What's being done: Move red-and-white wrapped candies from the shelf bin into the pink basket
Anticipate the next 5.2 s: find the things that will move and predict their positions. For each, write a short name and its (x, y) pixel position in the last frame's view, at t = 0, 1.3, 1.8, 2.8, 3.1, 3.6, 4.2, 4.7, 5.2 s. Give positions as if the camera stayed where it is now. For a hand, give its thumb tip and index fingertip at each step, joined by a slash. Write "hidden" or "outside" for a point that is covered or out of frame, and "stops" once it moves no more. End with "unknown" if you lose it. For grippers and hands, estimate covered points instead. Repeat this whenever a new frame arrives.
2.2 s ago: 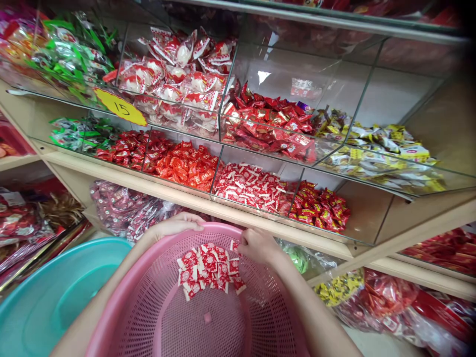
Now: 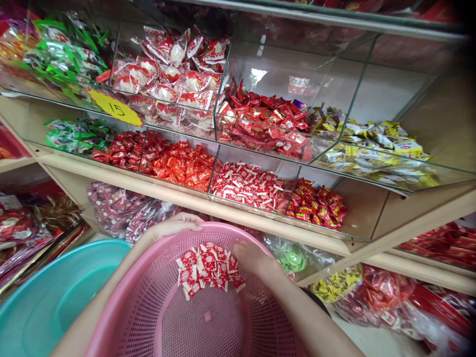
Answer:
pink plastic basket: (199, 297) (205, 288) (206, 293) (202, 296) (204, 289) (205, 283) stops
red-and-white wrapped candy: hidden (250, 195) (254, 194) (234, 255) stops
right hand: (243, 260)/(231, 256) (250, 204)/(247, 201) (247, 201)/(251, 201) (234, 258)/(235, 256) (236, 229)/(238, 234) (258, 192)/(256, 180) (262, 196)/(256, 182) (266, 197)/(263, 190) (264, 196)/(261, 189)

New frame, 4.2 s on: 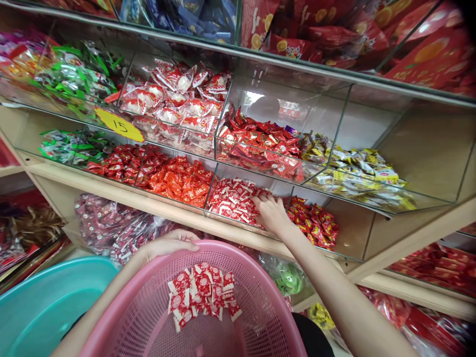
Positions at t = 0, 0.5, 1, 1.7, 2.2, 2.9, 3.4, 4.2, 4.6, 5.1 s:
pink plastic basket: (196, 309) (196, 309) (194, 308) (193, 321) (192, 323) (191, 324) (192, 325) stops
red-and-white wrapped candy: hidden hidden (259, 210) (252, 203) (244, 216) (231, 245) (221, 267) hidden hidden hidden
right hand: (258, 214)/(253, 199) (262, 215)/(260, 208) (261, 214)/(257, 207) (250, 202)/(251, 197) (244, 218)/(239, 210) unknown

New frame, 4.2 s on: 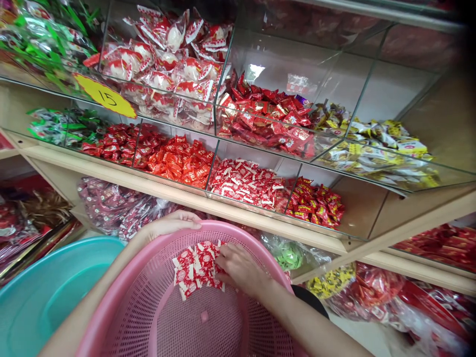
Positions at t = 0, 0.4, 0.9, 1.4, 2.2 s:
right hand: (216, 278)/(219, 269) (218, 270)/(221, 269) (217, 282)/(219, 262) (214, 288)/(218, 263) (217, 288)/(220, 268)

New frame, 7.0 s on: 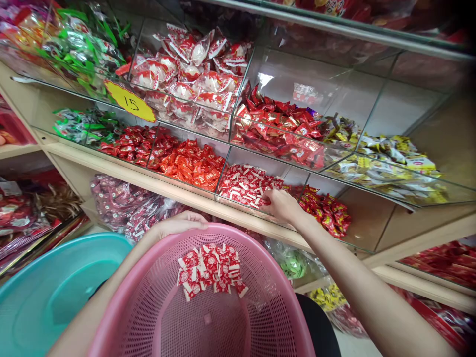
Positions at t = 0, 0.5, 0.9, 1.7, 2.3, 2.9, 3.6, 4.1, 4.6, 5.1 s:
red-and-white wrapped candy: (266, 198) (258, 200) (221, 237) (208, 243) (200, 246) hidden hidden hidden hidden hidden
left hand: (210, 228)/(211, 230) (210, 228)/(211, 230) (209, 228)/(210, 230) (210, 218)/(210, 229) (209, 215)/(210, 228) (210, 219)/(207, 231) stops
right hand: (264, 207)/(264, 204) (256, 207)/(253, 202) (221, 244)/(219, 238) (208, 249)/(205, 242) (199, 250)/(199, 244) (264, 198)/(263, 198) unknown

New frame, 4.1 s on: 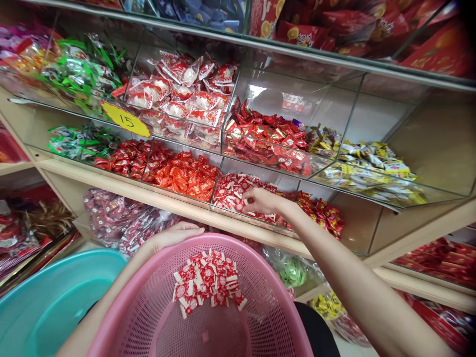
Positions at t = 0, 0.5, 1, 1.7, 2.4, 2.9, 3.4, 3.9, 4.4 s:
red-and-white wrapped candy: hidden hidden hidden hidden hidden hidden hidden (255, 207) (224, 241)
right hand: (246, 210)/(247, 210) (259, 209)/(265, 213) (253, 209)/(264, 214) (261, 215)/(262, 213) (261, 214)/(254, 212) (255, 212)/(257, 211) (254, 213)/(256, 210) (252, 213)/(254, 212) (225, 248)/(226, 246)

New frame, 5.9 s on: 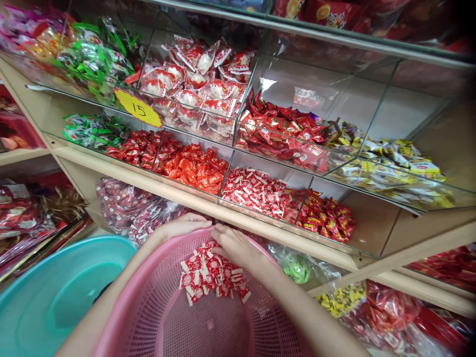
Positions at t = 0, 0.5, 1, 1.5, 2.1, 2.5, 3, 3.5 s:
red-and-white wrapped candy: hidden hidden hidden hidden hidden hidden (259, 206) (231, 248)
right hand: (214, 251)/(213, 242) (257, 191)/(256, 194) (251, 196)/(259, 193) (260, 197)/(267, 206) (257, 198)/(263, 204) (254, 204)/(264, 202) (261, 208)/(262, 206) (233, 254)/(233, 253)

